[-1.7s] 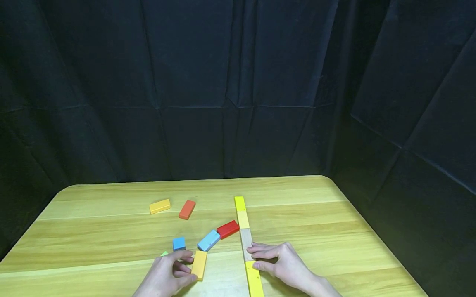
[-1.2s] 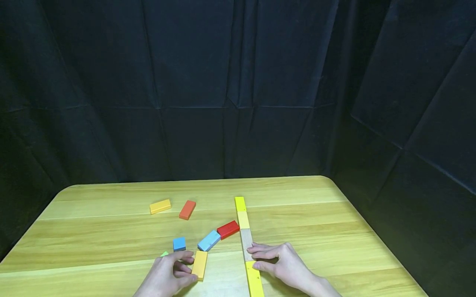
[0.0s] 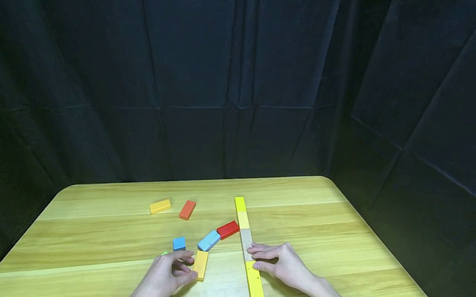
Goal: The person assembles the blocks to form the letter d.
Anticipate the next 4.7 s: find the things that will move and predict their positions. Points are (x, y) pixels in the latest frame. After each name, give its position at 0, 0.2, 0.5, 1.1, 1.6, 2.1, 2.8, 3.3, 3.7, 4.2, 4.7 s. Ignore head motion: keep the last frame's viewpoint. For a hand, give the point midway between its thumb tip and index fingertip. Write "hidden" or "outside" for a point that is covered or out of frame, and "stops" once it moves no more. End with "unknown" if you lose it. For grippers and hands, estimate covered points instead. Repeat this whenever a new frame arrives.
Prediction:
yellow-orange rectangular block: (160, 206) (160, 206) (160, 206) (160, 206) (160, 206) (159, 208) (160, 210) (159, 214) (158, 220) (161, 229) (168, 242)
left hand: (208, 261) (207, 252) (196, 231) (178, 208) (172, 200) (171, 201) (172, 204) (173, 208) (174, 214) (177, 222) (185, 234)

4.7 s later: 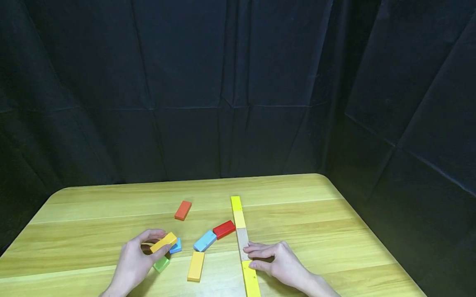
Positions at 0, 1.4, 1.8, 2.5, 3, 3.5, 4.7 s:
yellow-orange rectangular block: (164, 243) (174, 282) (178, 287) (182, 289) (184, 290) (186, 289) (192, 290)
left hand: (181, 235) (192, 272) (195, 276) (194, 279) (193, 280) (195, 279) (200, 278)

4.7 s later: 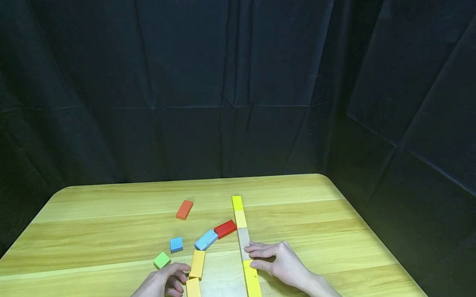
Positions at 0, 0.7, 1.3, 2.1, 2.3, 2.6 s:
left hand: (201, 277) (203, 277) (202, 277) (202, 250) (200, 237) (196, 222)

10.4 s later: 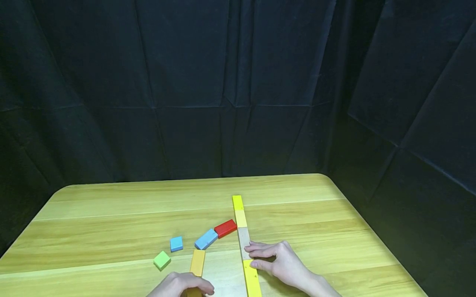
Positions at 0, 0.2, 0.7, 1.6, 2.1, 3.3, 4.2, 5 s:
small green square block: (162, 261) (162, 261) (162, 261) (162, 258) (163, 257) (204, 273) (235, 294) hidden
left hand: (221, 288) (211, 274) (181, 249) (176, 253) (176, 252) (216, 267) (245, 286) (252, 294)

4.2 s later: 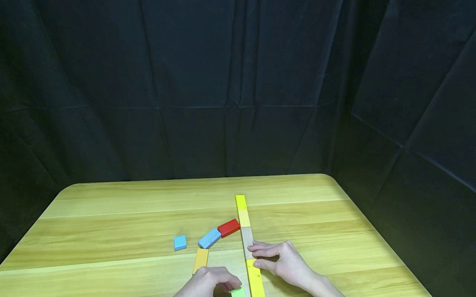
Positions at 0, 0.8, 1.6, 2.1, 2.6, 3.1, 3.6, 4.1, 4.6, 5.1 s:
small blue square block: (180, 243) (180, 243) (180, 243) (180, 243) (180, 243) (180, 243) (179, 242) (180, 242) (185, 242) (198, 246)
left hand: (248, 286) (255, 293) (255, 293) (254, 293) (243, 282) (209, 241) (195, 235) (194, 235) (200, 236) (212, 242)

